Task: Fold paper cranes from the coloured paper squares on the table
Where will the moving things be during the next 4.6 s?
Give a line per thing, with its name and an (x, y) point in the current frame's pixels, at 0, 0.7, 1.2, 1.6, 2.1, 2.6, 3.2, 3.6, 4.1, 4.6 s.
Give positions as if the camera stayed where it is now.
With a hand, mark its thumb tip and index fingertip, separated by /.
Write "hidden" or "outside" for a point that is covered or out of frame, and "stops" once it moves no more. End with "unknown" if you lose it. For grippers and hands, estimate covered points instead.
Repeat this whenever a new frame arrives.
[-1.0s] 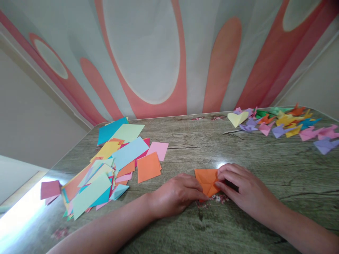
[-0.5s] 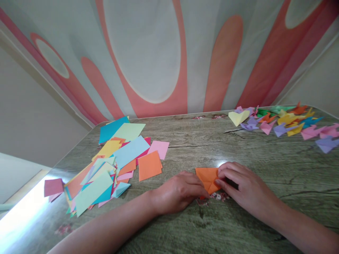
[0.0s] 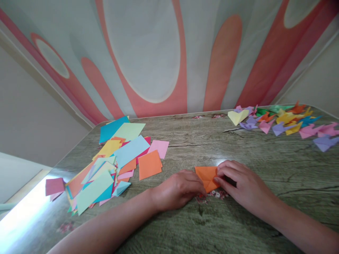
left hand: (202, 193)/(208, 200) (206, 193)/(207, 194) (203, 202)/(204, 195) (201, 187)/(201, 189) (197, 187)/(199, 188) (199, 187)/(199, 187) (200, 188)/(198, 187) (200, 187)/(198, 188) (198, 185)/(199, 182) (199, 182)/(206, 179)
right hand: (216, 177)/(220, 182) (217, 178)/(221, 182) (216, 193)/(216, 195) (213, 189)/(214, 192) (213, 186)/(215, 191) stops

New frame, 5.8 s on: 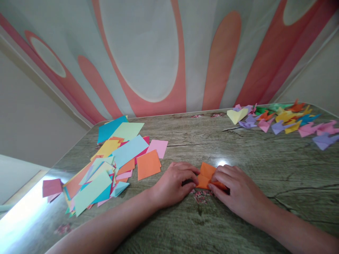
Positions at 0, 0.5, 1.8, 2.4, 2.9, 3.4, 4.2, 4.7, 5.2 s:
partly folded orange paper: (206, 176) (206, 176) (206, 177) (207, 176) (209, 177) (210, 177) (209, 177) (210, 179) (210, 169)
left hand: (196, 185)/(200, 187) (198, 187)/(198, 189) (197, 186)/(196, 189) (198, 186)/(206, 187) (200, 195)/(207, 195) (200, 198)/(214, 194) unknown
right hand: (213, 184)/(215, 188) (213, 184)/(215, 188) (212, 186)/(215, 188) (212, 185)/(215, 188) (219, 180)/(222, 188) (221, 179)/(225, 188) (220, 185)/(225, 189) (221, 189)/(224, 190) (223, 179)/(225, 181)

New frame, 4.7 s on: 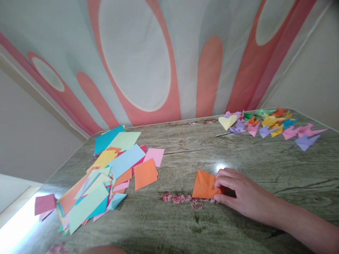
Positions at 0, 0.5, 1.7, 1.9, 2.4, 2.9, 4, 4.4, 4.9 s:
partly folded orange paper: (206, 185) (205, 176) (213, 181) (212, 179) (205, 177) (205, 178) (221, 191) (221, 195) (221, 195)
right hand: (215, 195)/(219, 195) (216, 184)/(219, 187) (219, 182)/(213, 176) (218, 183)/(212, 177) (220, 183)/(214, 183) (220, 186)/(214, 186) (220, 184)/(216, 183) (217, 186)/(213, 187) (215, 181)/(217, 187)

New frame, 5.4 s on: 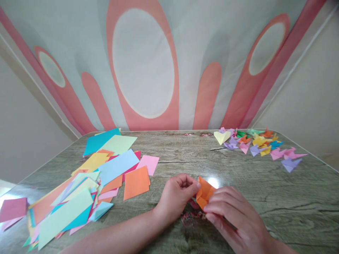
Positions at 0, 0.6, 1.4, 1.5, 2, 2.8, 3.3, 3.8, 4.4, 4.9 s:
partly folded orange paper: (205, 193) (213, 225) (204, 203) (203, 203) (207, 209) (203, 208) (201, 207) (202, 214) (200, 213) (204, 215)
left hand: (202, 184)/(197, 190) (209, 203)/(207, 199) (191, 194)/(202, 185) (192, 195)/(202, 186) (197, 199)/(207, 191) (205, 193)/(205, 192) (209, 203)/(208, 204) (200, 200)/(202, 205) (201, 200)/(201, 202) (202, 200)/(204, 196)
right hand: (211, 214)/(207, 214) (210, 199)/(210, 203) (211, 191)/(209, 200) (210, 193)/(209, 202) (210, 192)/(212, 201) (212, 198)/(206, 197) (209, 200)/(211, 208) (207, 196)/(209, 204) (208, 197)/(206, 200) (206, 196)/(207, 204)

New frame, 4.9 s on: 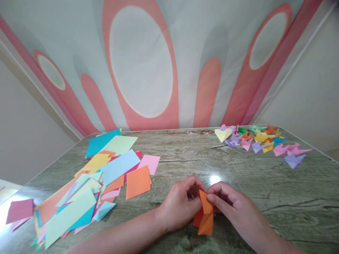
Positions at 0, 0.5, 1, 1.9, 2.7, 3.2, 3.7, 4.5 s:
partly folded orange paper: (205, 214) (214, 212) (215, 196) (215, 199) (220, 209) (216, 209) (209, 208) (200, 191)
left hand: (203, 198)/(205, 195) (209, 200)/(211, 205) (210, 193)/(206, 202) (207, 192)/(204, 193) (213, 199)/(211, 203) (209, 199)/(208, 206) (207, 198)/(206, 203) (207, 192)/(205, 195)
right hand: (207, 195)/(209, 203) (211, 193)/(211, 200) (213, 191)/(208, 184) (211, 196)/(205, 183) (214, 193)/(214, 199) (215, 193)/(219, 199) (213, 195)/(212, 197) (213, 197)/(218, 203)

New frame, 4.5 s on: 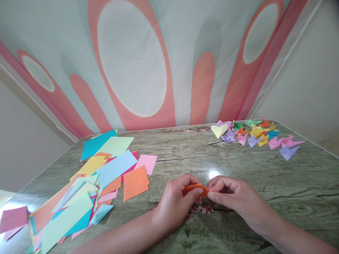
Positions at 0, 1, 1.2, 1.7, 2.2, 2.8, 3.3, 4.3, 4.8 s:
partly folded orange paper: (197, 189) (195, 188) (196, 190) (196, 189) (198, 191) (200, 198) (211, 202) (214, 207) (213, 205)
left hand: (203, 190)/(202, 192) (203, 188)/(201, 191) (203, 190)/(202, 193) (204, 189)/(203, 193) (202, 189)/(202, 192) (202, 187)/(203, 191) (206, 191)/(203, 196) (208, 197)/(205, 199) (205, 193)/(206, 196)
right hand: (209, 194)/(214, 199) (209, 190)/(208, 195) (209, 191)/(208, 195) (207, 192)/(207, 196) (207, 190)/(204, 196) (207, 192)/(206, 194) (209, 192)/(207, 196) stops

